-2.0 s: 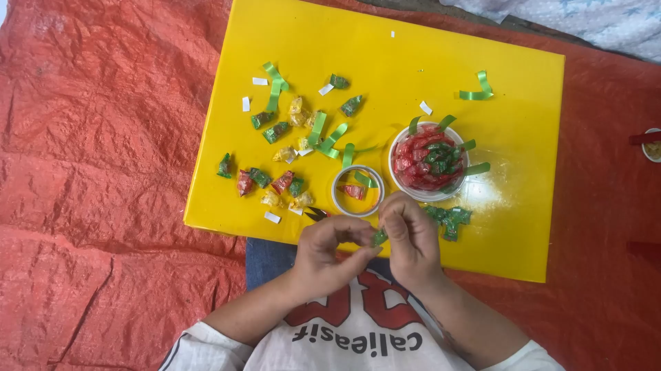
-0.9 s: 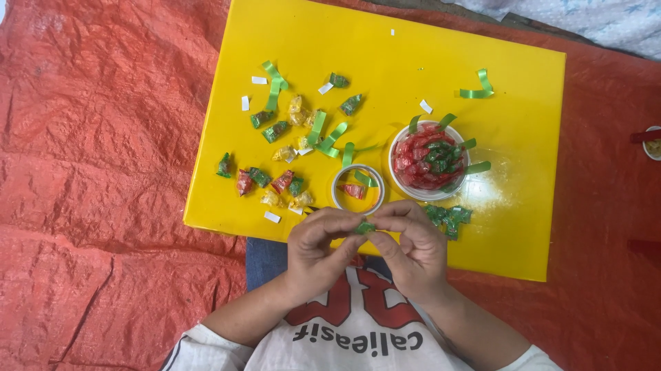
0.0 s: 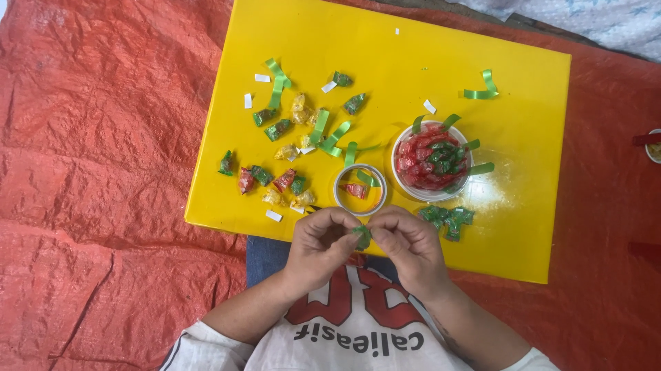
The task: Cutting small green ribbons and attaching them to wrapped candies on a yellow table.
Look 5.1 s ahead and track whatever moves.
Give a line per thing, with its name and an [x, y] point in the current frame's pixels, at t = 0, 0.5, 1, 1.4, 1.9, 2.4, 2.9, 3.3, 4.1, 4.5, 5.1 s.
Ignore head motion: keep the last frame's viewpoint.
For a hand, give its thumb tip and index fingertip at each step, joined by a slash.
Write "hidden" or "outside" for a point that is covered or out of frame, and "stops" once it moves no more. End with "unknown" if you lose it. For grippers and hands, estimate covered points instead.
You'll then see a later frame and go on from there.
left hand: [360, 237]/[363, 229] [358, 235]/[358, 230] [355, 230]/[353, 226] [358, 233]/[358, 227] [361, 233]/[362, 226] [360, 232]/[361, 226] [361, 232]/[361, 226] [359, 231]/[359, 225] [365, 230]/[369, 223] [362, 225]/[369, 227] [378, 248]/[382, 227]
right hand: [375, 227]/[364, 236] [376, 236]/[361, 227] [373, 237]/[361, 228] [375, 227]/[363, 229] [374, 223]/[362, 232] [373, 225]/[364, 236] [373, 224]/[365, 236] [374, 224]/[367, 236] [380, 222]/[373, 231] [380, 226]/[373, 232] [391, 229]/[384, 233]

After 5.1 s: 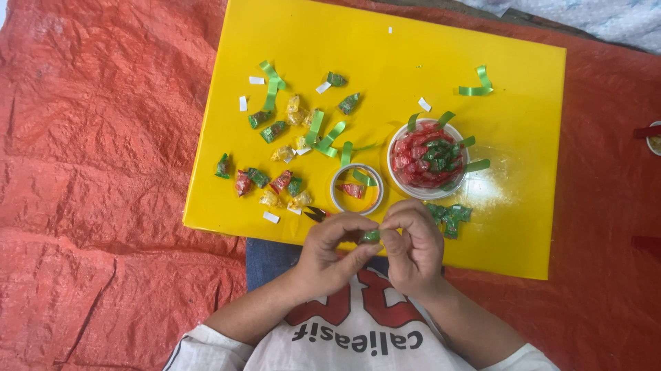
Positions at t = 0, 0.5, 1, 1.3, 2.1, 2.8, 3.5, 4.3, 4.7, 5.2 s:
green wrapped candy: [370, 236] [358, 224] [356, 223] [357, 225] [359, 224] [361, 229] [365, 221] [366, 222] [370, 221] [361, 220]
left hand: [374, 247]/[377, 226] [357, 231]/[361, 210] [354, 229]/[359, 213] [357, 230]/[362, 213] [357, 229]/[363, 214] [365, 240]/[365, 214] [361, 231]/[370, 210] [366, 232]/[373, 208] [363, 229]/[377, 212] [362, 232]/[363, 202]
right hand: [387, 227]/[380, 232] [379, 224]/[366, 231] [374, 226]/[363, 228] [375, 227]/[365, 228] [378, 225]/[366, 228] [380, 222]/[371, 226] stops

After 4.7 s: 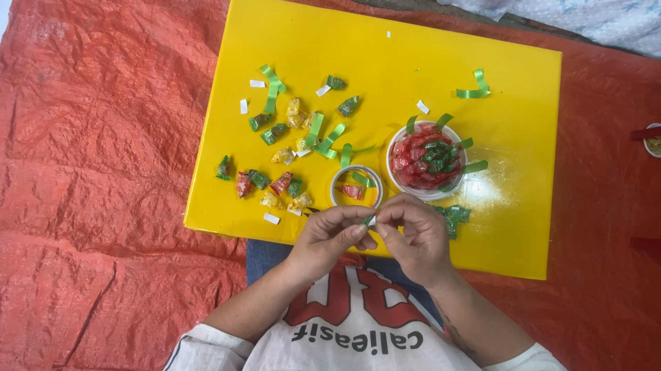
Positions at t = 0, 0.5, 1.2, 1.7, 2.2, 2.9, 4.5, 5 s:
green wrapped candy: [369, 221] [360, 220] [376, 235] [359, 207] [396, 218] [471, 227] hidden hidden
left hand: [362, 229]/[376, 212] [361, 231]/[361, 202] [381, 243]/[380, 226] [350, 206]/[363, 199] [368, 225]/[376, 214] [312, 210]/[314, 208] [329, 216]/[327, 216] [331, 215]/[326, 213]
right hand: [379, 225]/[378, 226] [378, 226]/[374, 225] [393, 225]/[385, 237] [381, 228]/[376, 222] [396, 224]/[397, 217] [478, 237]/[484, 227] unknown

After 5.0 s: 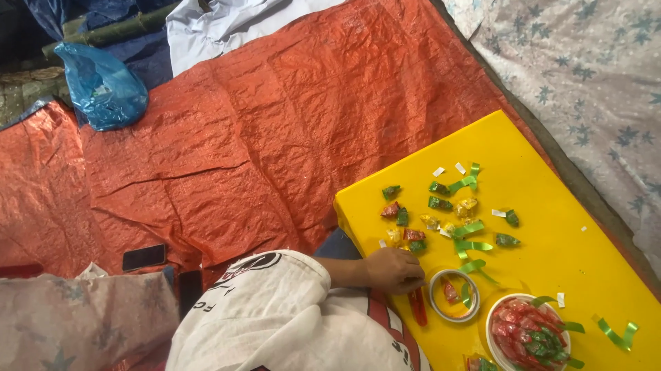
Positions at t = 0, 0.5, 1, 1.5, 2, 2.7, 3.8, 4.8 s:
green ribbon strip: [469, 229] [469, 229] [469, 229] [469, 229] [471, 219] [477, 218] stops
green ribbon strip: [473, 266] [473, 266] [473, 266] [473, 266] [473, 266] [473, 266] [469, 259] [422, 262]
green wrapped candy: [391, 193] [391, 193] [402, 212] [401, 204] stops
left hand: [424, 283]/[421, 279] [429, 282]/[433, 287] [410, 223]/[408, 202] [445, 228]/[440, 228] [450, 247]/[458, 237] [457, 258]/[469, 253] [446, 243]/[453, 250] [440, 254]/[446, 253]

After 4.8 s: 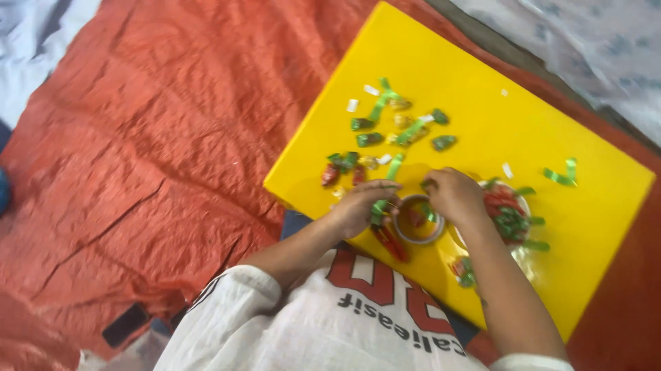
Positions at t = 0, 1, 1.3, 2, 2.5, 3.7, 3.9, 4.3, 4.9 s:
green ribbon strip: [410, 132] [410, 132] [410, 132] [410, 132] [410, 132] [410, 132] [410, 132] [397, 143] [399, 142]
green ribbon strip: [395, 167] [395, 167] [393, 162] [390, 163] [386, 166] [369, 181] [365, 182] [349, 184] hidden
green ribbon strip: [380, 209] [362, 200] [357, 196] [345, 187] [350, 193] [358, 190] hidden hidden hidden
left hand: [393, 192]/[399, 187] [371, 181]/[381, 177] [365, 181]/[374, 178] [351, 164]/[362, 161] [358, 172]/[366, 170] [359, 163]/[373, 165] [365, 164]/[377, 164] [360, 169]/[362, 161] [312, 176]/[324, 163]
right hand: [430, 188]/[426, 185] [404, 173]/[413, 157] [386, 174]/[390, 163] [391, 177]/[393, 170] [389, 175]/[391, 161] [368, 192]/[382, 172] [362, 192]/[374, 171] [395, 151]/[396, 143] [393, 153]/[399, 135]

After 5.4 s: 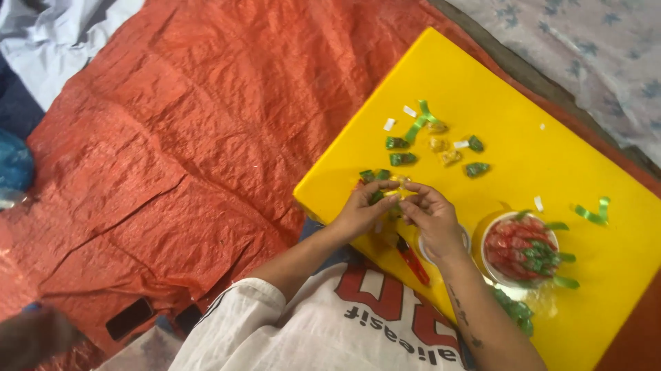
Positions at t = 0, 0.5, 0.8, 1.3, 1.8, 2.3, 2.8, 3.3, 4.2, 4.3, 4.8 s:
green ribbon strip: [401, 196] [426, 214] [429, 229] [460, 239] [445, 243] [413, 214] [403, 213] hidden hidden hidden hidden
forked green ribbon: [422, 118] [422, 118] [422, 118] [422, 118] [422, 118] [422, 118] [422, 118] [428, 115] [333, 154] [331, 158] [326, 162]
yellow wrapped candy: [401, 187] [415, 211] [426, 223] [414, 209] [428, 194] stops
left hand: [398, 198]/[402, 183] [424, 229]/[423, 210] [428, 245]/[432, 223] [418, 227]/[422, 211] [427, 199]/[433, 203] [417, 195]/[426, 190] [409, 186]/[417, 180] [423, 125]/[432, 105] [335, 142]/[335, 145] [334, 146]/[332, 149] [332, 155]/[337, 149]
right hand: [402, 204]/[405, 187] [425, 232]/[428, 225] [436, 232]/[441, 210] [471, 246]/[460, 241] [460, 246]/[466, 245] [422, 227]/[425, 222] [415, 222]/[423, 208] [470, 288]/[469, 277] [419, 249]/[430, 235] [386, 263]/[397, 237] [394, 228]/[395, 224]

